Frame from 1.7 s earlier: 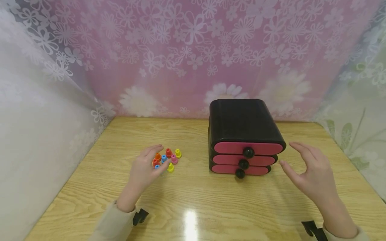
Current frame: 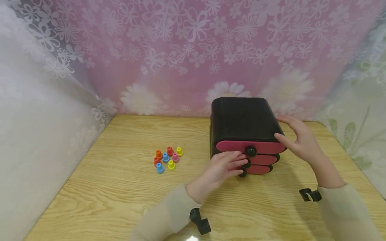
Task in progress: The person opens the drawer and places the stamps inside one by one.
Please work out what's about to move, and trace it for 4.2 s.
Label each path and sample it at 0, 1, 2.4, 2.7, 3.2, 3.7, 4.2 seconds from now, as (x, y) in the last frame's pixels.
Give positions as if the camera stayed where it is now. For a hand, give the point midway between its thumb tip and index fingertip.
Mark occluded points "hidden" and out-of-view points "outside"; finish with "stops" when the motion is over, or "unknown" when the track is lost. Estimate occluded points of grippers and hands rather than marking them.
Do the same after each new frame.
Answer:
pink drawer with black knob: (251, 147) (251, 147) (252, 148) (252, 152) (253, 157) (255, 164) (257, 169)
left hand: (244, 155) (254, 150) (256, 152) (257, 155) (259, 163) (261, 173) (263, 180)

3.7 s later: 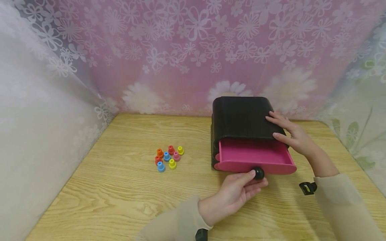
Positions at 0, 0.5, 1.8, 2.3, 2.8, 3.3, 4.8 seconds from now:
left hand: (262, 172) (264, 179) (261, 186) (243, 186) (212, 170) (178, 153) (163, 148)

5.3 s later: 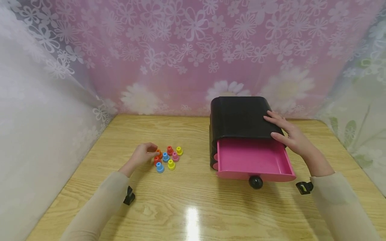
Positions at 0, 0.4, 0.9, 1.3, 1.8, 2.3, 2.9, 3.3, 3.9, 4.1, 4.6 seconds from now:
orange stamp: (159, 153) (159, 154) (158, 151) (158, 145) (170, 143) (186, 142) (207, 142) (222, 143) (243, 149) (249, 150) (264, 154)
left hand: (163, 150) (163, 152) (162, 149) (163, 142) (175, 139) (191, 139) (211, 139) (226, 141) (247, 147) (254, 148) (267, 151)

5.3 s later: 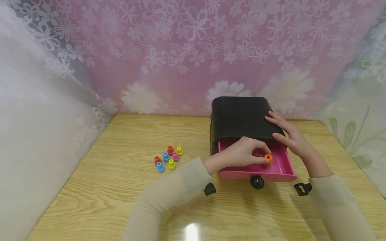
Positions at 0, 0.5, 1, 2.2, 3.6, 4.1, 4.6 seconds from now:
left hand: (273, 160) (272, 162) (274, 162) (269, 156) (209, 152) (185, 155) (168, 155)

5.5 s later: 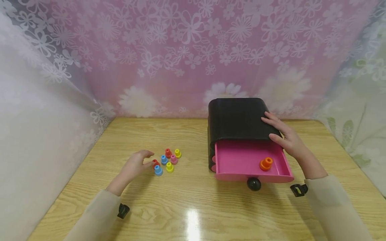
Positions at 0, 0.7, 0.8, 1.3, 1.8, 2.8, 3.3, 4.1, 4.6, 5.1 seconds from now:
red stamp: (155, 163) (155, 163) (155, 163) (156, 163) (155, 163) (157, 152) (168, 148) (192, 144) (213, 141) (228, 147)
left hand: (159, 158) (159, 162) (159, 163) (161, 164) (160, 163) (161, 151) (171, 146) (196, 142) (216, 138) (233, 146)

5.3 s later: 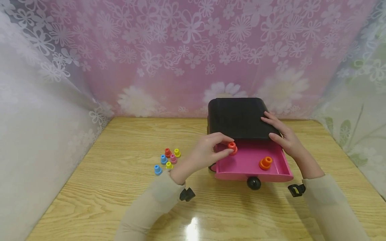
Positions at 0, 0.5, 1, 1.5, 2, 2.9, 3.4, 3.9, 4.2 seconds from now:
red stamp: (232, 149) (238, 151) (239, 156) (238, 159) (238, 158) (237, 161) stops
left hand: (237, 148) (243, 151) (244, 157) (243, 159) (243, 159) (252, 162) (267, 188) (266, 194) (264, 191)

